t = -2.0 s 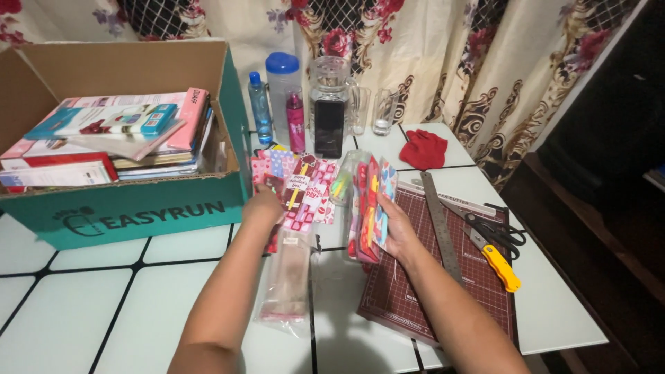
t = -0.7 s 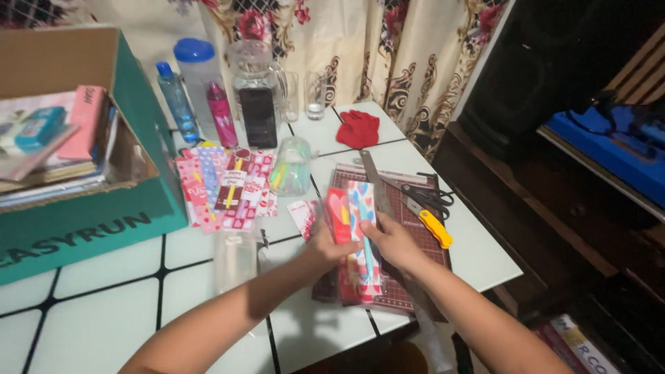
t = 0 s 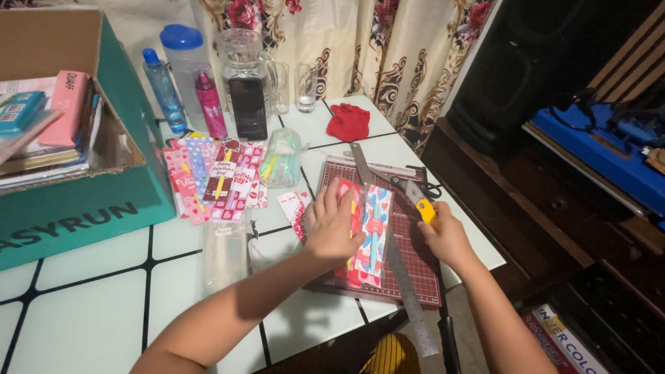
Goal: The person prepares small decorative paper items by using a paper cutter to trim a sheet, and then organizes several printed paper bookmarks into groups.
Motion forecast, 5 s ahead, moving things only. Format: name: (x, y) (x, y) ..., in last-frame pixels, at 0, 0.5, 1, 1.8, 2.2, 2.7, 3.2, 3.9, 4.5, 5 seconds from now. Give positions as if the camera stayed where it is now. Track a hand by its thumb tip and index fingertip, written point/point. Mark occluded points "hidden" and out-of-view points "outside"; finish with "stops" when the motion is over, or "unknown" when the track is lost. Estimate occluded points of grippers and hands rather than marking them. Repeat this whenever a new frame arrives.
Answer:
yellow utility knife: (425, 209) (413, 240) (409, 252) (395, 256) (396, 252) (395, 237) hidden hidden hidden hidden
bunch of packaged Valentine pen cards: (361, 234) (377, 249) stops
left hand: (362, 233)/(350, 188) (389, 237)/(404, 218) (385, 233)/(390, 238) (372, 221)/(378, 185) (383, 220)/(384, 228) (376, 205)/(381, 218) (370, 206)/(371, 201) (378, 214)/(383, 209) (244, 338)/(243, 317) outside/(172, 373)
right hand: (420, 225)/(431, 208) (413, 252)/(414, 235) (406, 259)/(407, 243) (397, 239)/(377, 253) (402, 239)/(385, 252) (411, 231)/(402, 236) (556, 286)/(565, 277) outside outside outside

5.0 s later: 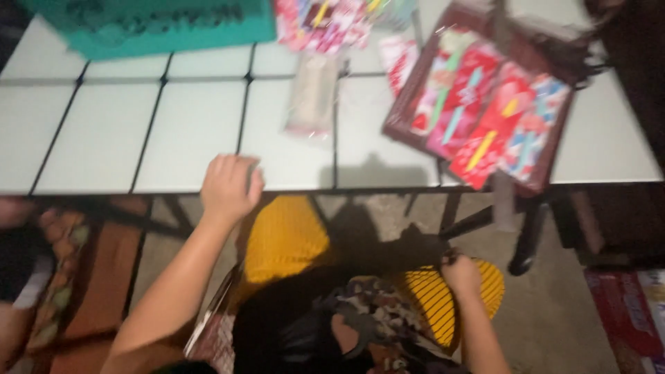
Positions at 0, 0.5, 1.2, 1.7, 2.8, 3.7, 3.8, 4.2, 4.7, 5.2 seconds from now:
yellow utility knife: hidden hidden hidden hidden hidden hidden (550, 260) (635, 104) (551, 60) (517, 67)
left hand: (259, 171)/(254, 163) (258, 173)/(253, 171) (259, 171)/(254, 172) (259, 168)/(254, 172) (261, 172)/(257, 174) (266, 172)/(266, 162) (276, 166)/(277, 155) (438, 70)/(450, 55) (529, 27)/(534, 25) (514, 41)/(506, 47)
right hand: (445, 258)/(448, 255) (442, 252)/(448, 254) (436, 248)/(441, 247) (436, 246)/(438, 245) (419, 233)/(421, 237) (469, 207)/(471, 213) (523, 209)/(529, 208) (619, 114)/(643, 90) (543, 86)/(555, 52) (520, 78)/(519, 74)

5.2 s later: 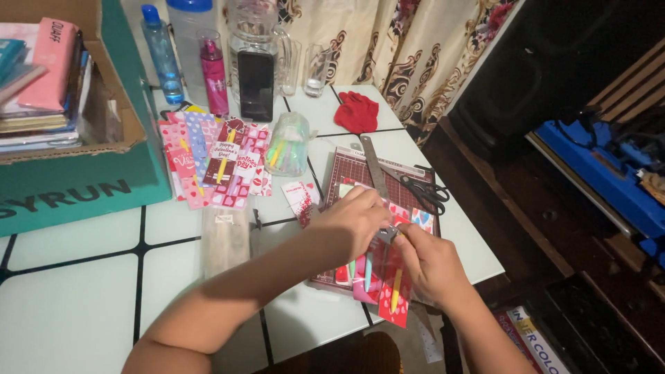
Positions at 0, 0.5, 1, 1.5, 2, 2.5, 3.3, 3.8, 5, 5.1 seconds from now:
yellow utility knife: (395, 237) (396, 238) (395, 253) (397, 255) (402, 246) (412, 247) stops
left hand: (390, 226)/(384, 225) (390, 228)/(380, 228) (382, 231)/(382, 233) (387, 234)/(384, 237) (394, 229)/(388, 237) (393, 232)/(392, 236) (393, 236)/(397, 233) (391, 233)/(393, 231) stops
right hand: (399, 242)/(396, 235) (399, 239)/(399, 233) (397, 239)/(378, 244) (398, 245)/(398, 266) (404, 248)/(397, 255) (404, 250)/(402, 242) (403, 251)/(410, 241) (405, 248)/(408, 242) (404, 248)/(405, 250) (405, 247)/(404, 250)

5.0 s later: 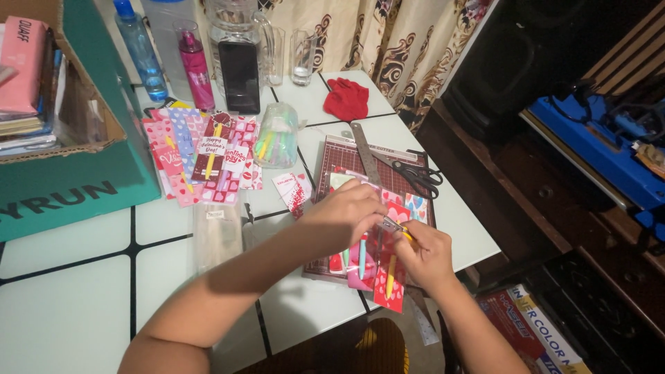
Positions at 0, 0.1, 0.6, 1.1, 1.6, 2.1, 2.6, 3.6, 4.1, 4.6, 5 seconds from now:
yellow utility knife: (402, 232) (401, 231) (398, 223) (400, 230) (398, 230) (389, 241) (389, 238) (406, 226) (408, 230) (402, 242) (394, 234)
left hand: (382, 220)/(383, 215) (382, 217)/(382, 214) (377, 208)/(383, 196) (382, 222)/(378, 214) (381, 219)/(373, 215) (371, 206)/(366, 202) (366, 201)/(363, 197) (384, 220)/(377, 211) (383, 214)/(375, 215) (387, 224)/(380, 224) (382, 220)/(376, 215)
right hand: (397, 235)/(397, 237) (397, 234)/(396, 237) (397, 228)/(394, 234) (395, 235)/(396, 234) (389, 232)/(392, 233) (380, 221)/(378, 229) (378, 221)/(372, 230) (394, 232)/(408, 209) (394, 241)/(409, 222) (411, 248)/(401, 254) (399, 244)/(393, 249)

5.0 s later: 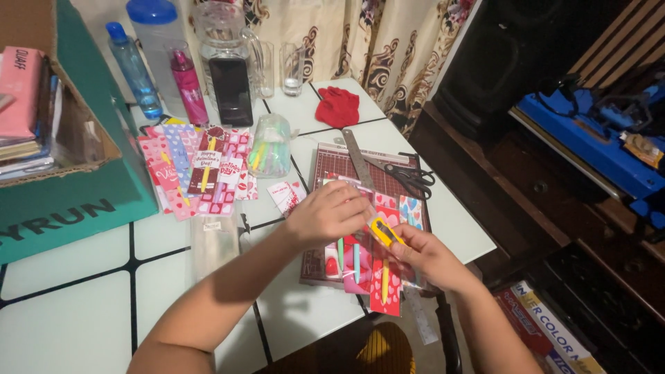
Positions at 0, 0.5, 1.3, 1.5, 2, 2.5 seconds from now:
yellow utility knife: (387, 234) (395, 212) (378, 220) (386, 210) (388, 219) (395, 225)
left hand: (373, 221)/(368, 216) (377, 209)/(369, 192) (369, 199)/(373, 199) (366, 204)/(371, 186) (338, 177)/(348, 161) (361, 236)/(358, 228)
right hand: (392, 244)/(387, 249) (388, 226)/(402, 217) (381, 217)/(367, 230) (380, 220)/(378, 217) (370, 233)/(379, 215) (396, 210)/(389, 223)

